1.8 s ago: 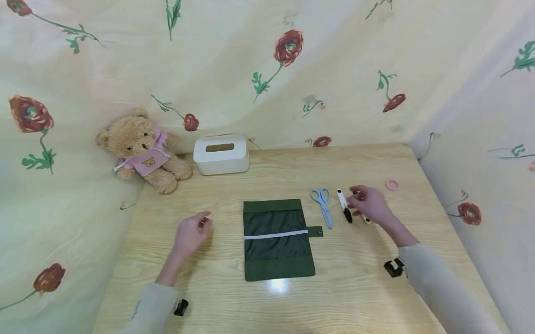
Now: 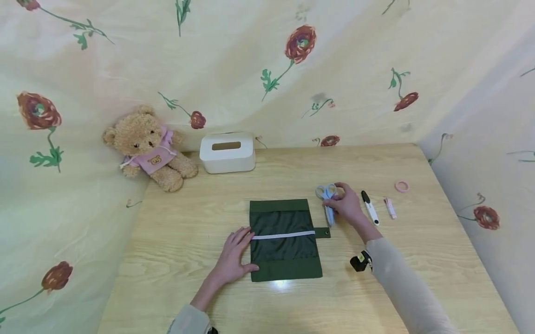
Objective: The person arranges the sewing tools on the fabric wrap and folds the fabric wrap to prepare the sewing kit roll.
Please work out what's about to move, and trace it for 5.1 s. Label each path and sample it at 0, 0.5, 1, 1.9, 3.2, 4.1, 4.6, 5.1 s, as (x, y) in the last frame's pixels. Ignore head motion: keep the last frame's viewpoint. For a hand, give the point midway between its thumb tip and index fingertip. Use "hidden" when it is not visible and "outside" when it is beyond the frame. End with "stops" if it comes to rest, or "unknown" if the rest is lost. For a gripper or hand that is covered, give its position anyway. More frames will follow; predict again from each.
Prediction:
light blue scissors: (328, 202) (298, 201) (270, 205) (257, 214) (259, 224) (258, 230) stops
right hand: (338, 192) (310, 192) (282, 195) (267, 204) (270, 214) (268, 217) stops

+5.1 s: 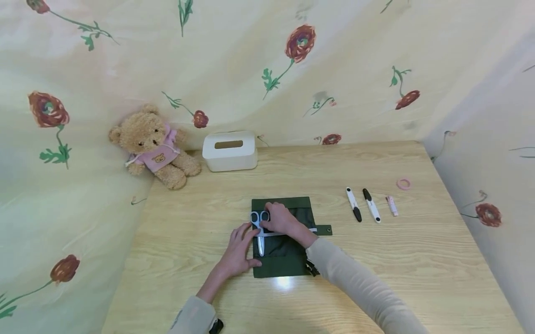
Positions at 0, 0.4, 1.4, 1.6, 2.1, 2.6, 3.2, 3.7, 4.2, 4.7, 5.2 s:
white thread snips with black cap: (354, 204) (354, 204) (354, 204) (354, 204) (350, 204) (351, 206) (322, 204) (286, 207) (275, 213) (274, 220) (274, 226)
left hand: (270, 246) (269, 248) (277, 235) stops
right hand: (271, 218) (272, 217) (362, 189) (360, 190) (355, 193) (354, 195) (329, 192) (296, 194) (284, 200) (281, 209) (280, 215)

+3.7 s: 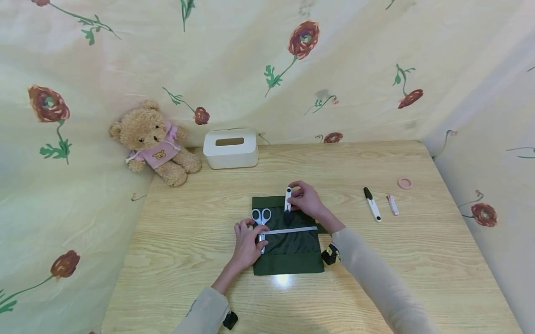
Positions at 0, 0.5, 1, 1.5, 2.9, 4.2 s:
white thread snips with black cap: (288, 205) (276, 211) (275, 218) (275, 224) (275, 233) (274, 230)
left hand: (277, 236) (277, 236) (277, 236) (277, 237) (277, 236) (292, 231)
right hand: (297, 192) (285, 198) (282, 207) (281, 214) (282, 219) (378, 192)

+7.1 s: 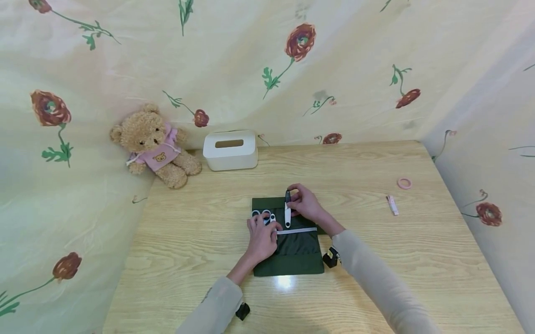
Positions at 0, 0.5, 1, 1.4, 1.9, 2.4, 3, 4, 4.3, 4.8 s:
white thread snips with black cap: (288, 209) (285, 215) (285, 222) (285, 227) (285, 232) stops
left hand: (287, 233) (289, 234) (290, 233) (288, 233) (289, 234) (290, 233) (290, 227) (299, 230) stops
right hand: (297, 197) (293, 203) (291, 209) (291, 215) (291, 219) (293, 218) (334, 205) (405, 196) (399, 198) (398, 199)

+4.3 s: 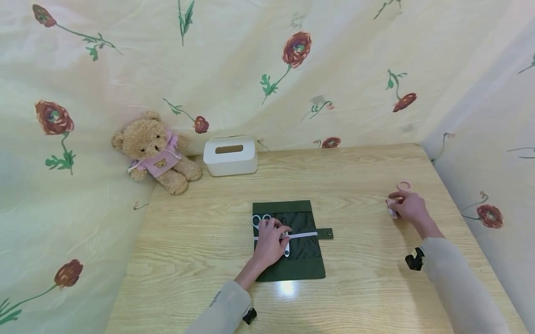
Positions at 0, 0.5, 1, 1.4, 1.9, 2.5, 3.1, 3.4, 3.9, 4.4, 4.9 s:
small pink sewing tool: (392, 209) (390, 209) (387, 207) (381, 202) (368, 204) (356, 210) (345, 206) (338, 207) (331, 208) (322, 211) (306, 217)
right hand: (399, 201) (398, 202) (394, 201) (388, 196) (375, 196) (364, 204) (352, 200) (345, 201) (337, 200) (328, 204) (313, 210)

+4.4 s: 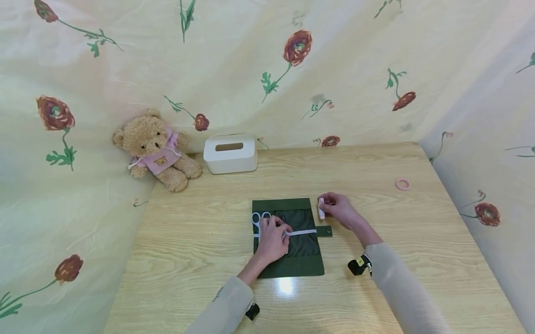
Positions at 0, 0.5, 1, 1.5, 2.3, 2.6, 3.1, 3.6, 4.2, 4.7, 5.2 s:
small pink sewing tool: (321, 209) (306, 215) (295, 221) (294, 224) (293, 229) (294, 230) (294, 232) (295, 235) stops
left hand: (299, 234) (298, 235) (298, 235) (297, 235) (300, 236) (300, 236) (299, 236) (298, 237) (298, 237) (297, 237) (294, 219)
right hand: (327, 202) (313, 208) (302, 215) (302, 221) (302, 226) (301, 225) (301, 225) (301, 224) (301, 226) (301, 227) (305, 251)

